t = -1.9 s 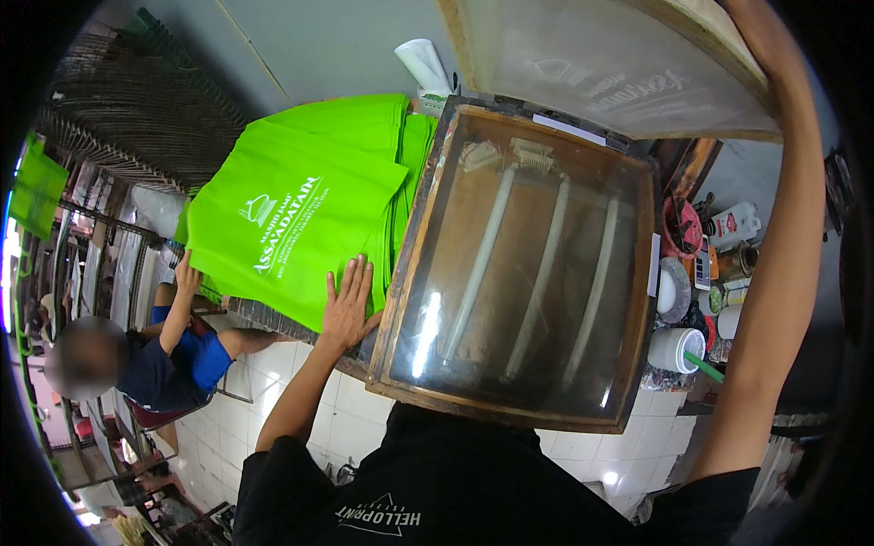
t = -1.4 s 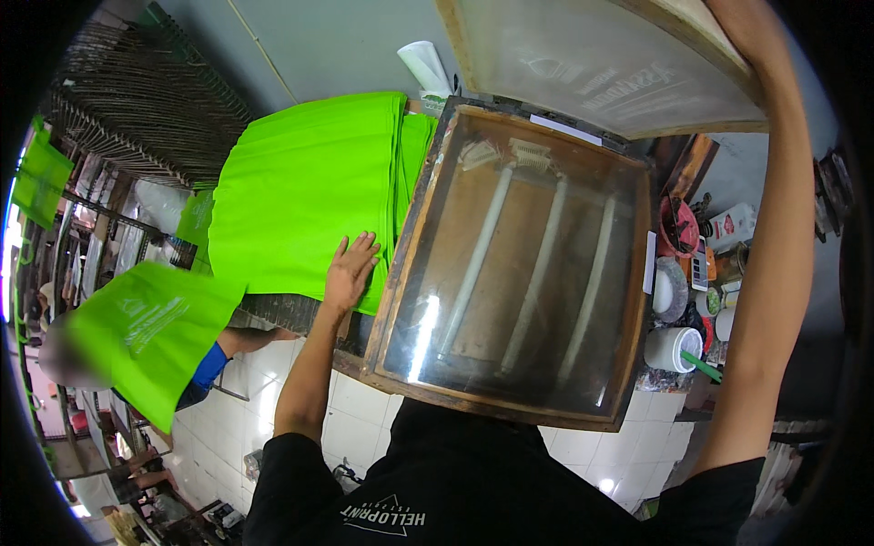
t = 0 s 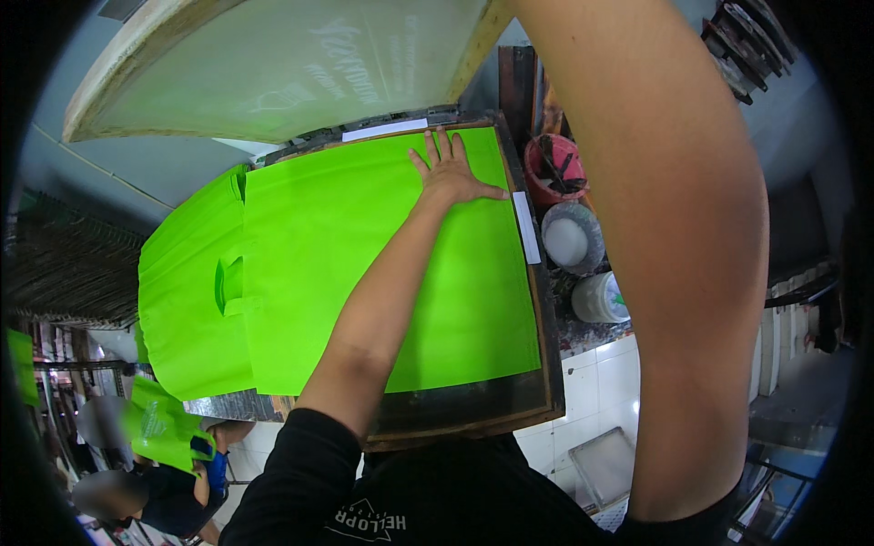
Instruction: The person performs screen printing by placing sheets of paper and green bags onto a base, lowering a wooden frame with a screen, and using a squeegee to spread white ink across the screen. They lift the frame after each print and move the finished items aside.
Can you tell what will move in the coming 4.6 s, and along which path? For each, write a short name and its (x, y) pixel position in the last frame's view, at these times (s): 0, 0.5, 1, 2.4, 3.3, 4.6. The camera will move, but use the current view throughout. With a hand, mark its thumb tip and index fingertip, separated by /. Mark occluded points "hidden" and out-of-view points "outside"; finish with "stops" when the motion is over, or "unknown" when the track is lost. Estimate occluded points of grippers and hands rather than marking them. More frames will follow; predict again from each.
wooden screen printing frame: hidden hidden (273, 76) (399, 251) (378, 257) (361, 262)
metal squeegee: hidden hidden hidden (359, 173) (356, 178) (365, 359)
green tote bag: (389, 266) (387, 262) (385, 259) (265, 273) stops

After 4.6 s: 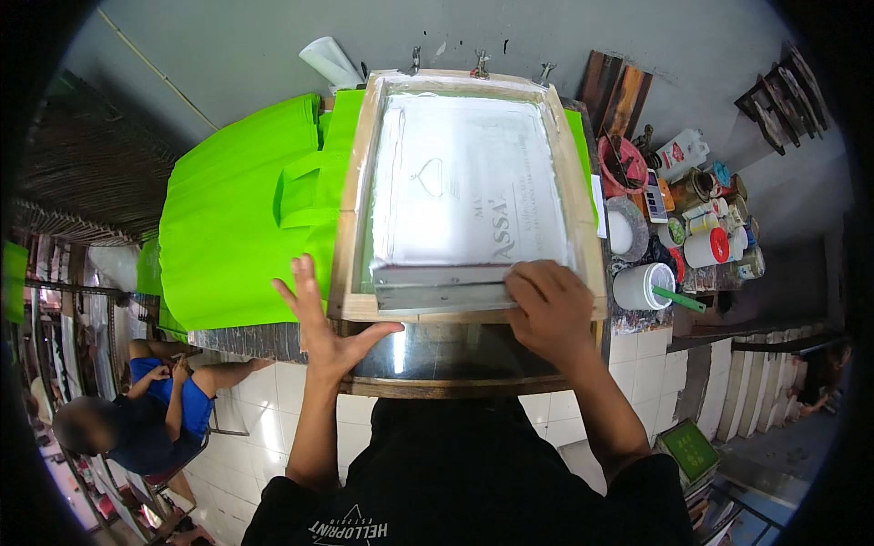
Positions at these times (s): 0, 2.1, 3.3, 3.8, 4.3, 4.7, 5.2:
wooden screen printing frame: (467, 195) (504, 5) hidden hidden hidden (465, 160) (463, 194)
metal squeegee: (462, 287) hidden hidden hidden hidden (488, 100) (458, 288)
green tote bag: (232, 218) (243, 228) (446, 224) (446, 220) (445, 216) (339, 201) (339, 201)
left hand: (395, 323)/(307, 273) (260, 269)/(268, 266) (573, 177)/(533, 111) unknown
right hand: (506, 298)/(515, 284) outside unknown

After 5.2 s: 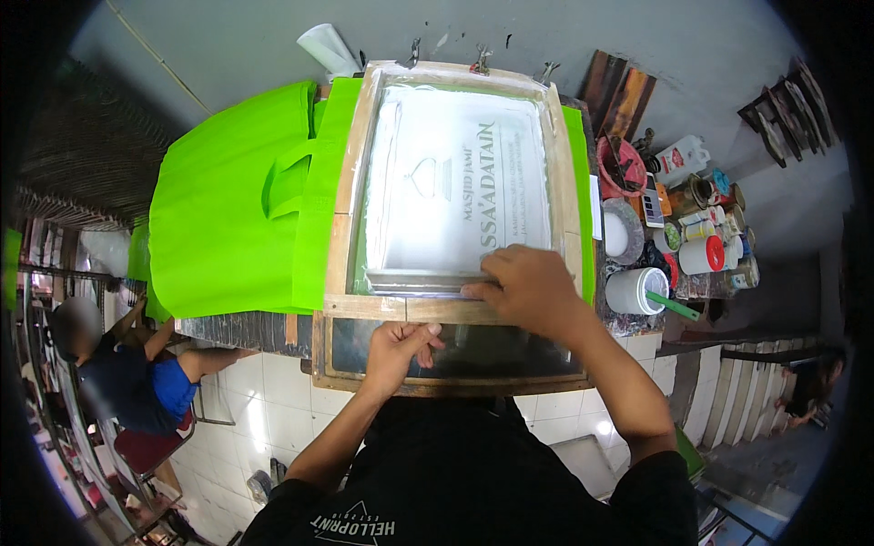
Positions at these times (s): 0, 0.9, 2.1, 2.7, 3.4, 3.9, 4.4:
wooden screen printing frame: (455, 188) (456, 189) (456, 189) (456, 189) (472, 20) (513, 12) (508, 14)
metal squeegee: (444, 285) (451, 78) (442, 237) (443, 294) hidden hidden hidden
green tote bag: (328, 198) (328, 198) (328, 198) (328, 198) (432, 200) (225, 235) (151, 325)
left hand: (435, 325)/(437, 342) (430, 306)/(444, 296) (411, 238)/(405, 227) (379, 318)/(315, 261) (298, 224)/(303, 226) (198, 251)/(182, 239) (317, 296)/(313, 270)
right hand: (471, 290)/(500, 281) (467, 89)/(490, 76) (449, 248)/(494, 241) (486, 304)/(489, 288) outside outside outside

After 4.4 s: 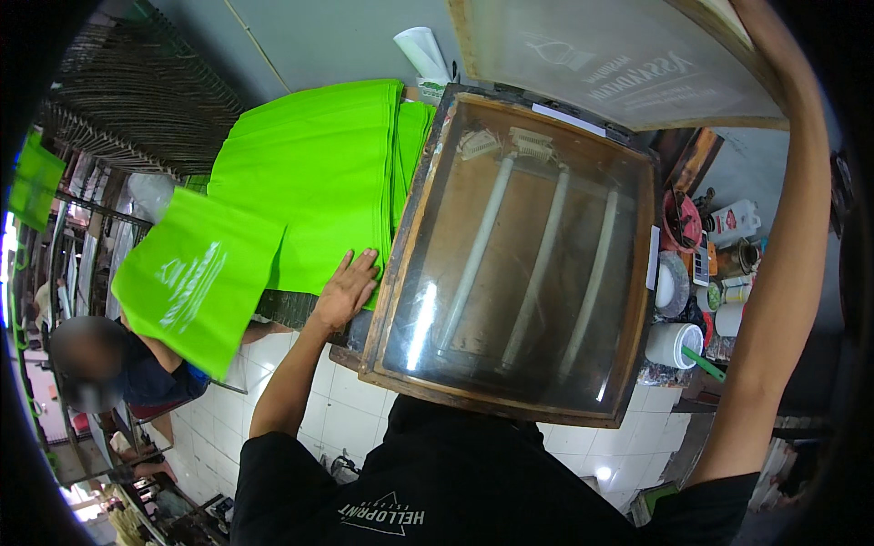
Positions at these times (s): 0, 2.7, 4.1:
wooden screen printing frame: (617, 61) hidden (533, 219)
green tote bag: (307, 184) (510, 229) (419, 191)
left hand: (376, 289)/(377, 263) (652, 205)/(622, 140) (484, 351)/(485, 358)

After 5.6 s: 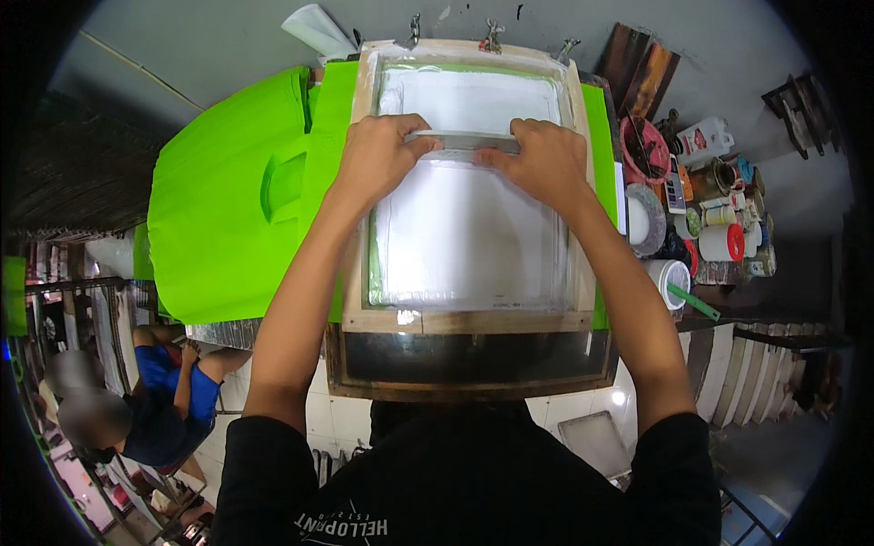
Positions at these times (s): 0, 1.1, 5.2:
wooden screen printing frame: (471, 191) (475, 170) outside
metal squeegee: (464, 139) (481, 263) hidden
green tote bag: (223, 205) (223, 205) (450, 191)
left hand: (437, 145)/(422, 134) (392, 315)/(236, 262) (590, 149)/(547, 77)
right hand: (480, 157)/(521, 144) (558, 281)/(578, 260) unknown

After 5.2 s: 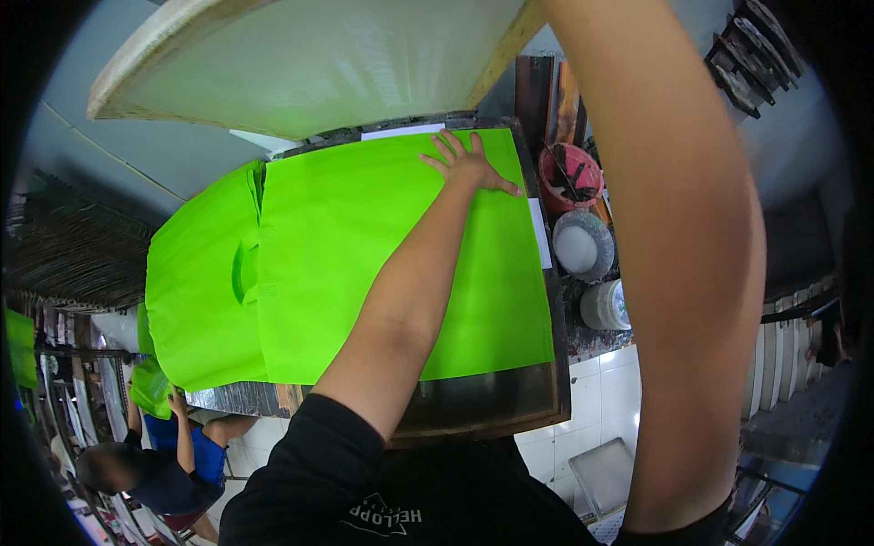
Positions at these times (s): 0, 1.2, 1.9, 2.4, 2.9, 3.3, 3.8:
wooden screen printing frame: (317, 61) (401, 244) (392, 249) (392, 249) (392, 249) (392, 249) (372, 256)
metal squeegee: hidden (382, 306) (383, 135) (375, 169) (377, 268) (389, 350) (378, 352)
green tote bag: (403, 257) (289, 270) stops
left hand: (518, 191)/(468, 130) (396, 389)/(402, 392) (368, 328)/(384, 319) (351, 179)/(342, 168) (349, 278)/(341, 266) (355, 369)/(349, 348) (330, 382)/(230, 348)
right hand: outside (402, 312)/(424, 299) (391, 143)/(419, 119) (383, 185)/(424, 164) (388, 283)/(432, 262) (419, 359)/(437, 345) (435, 359)/(425, 342)

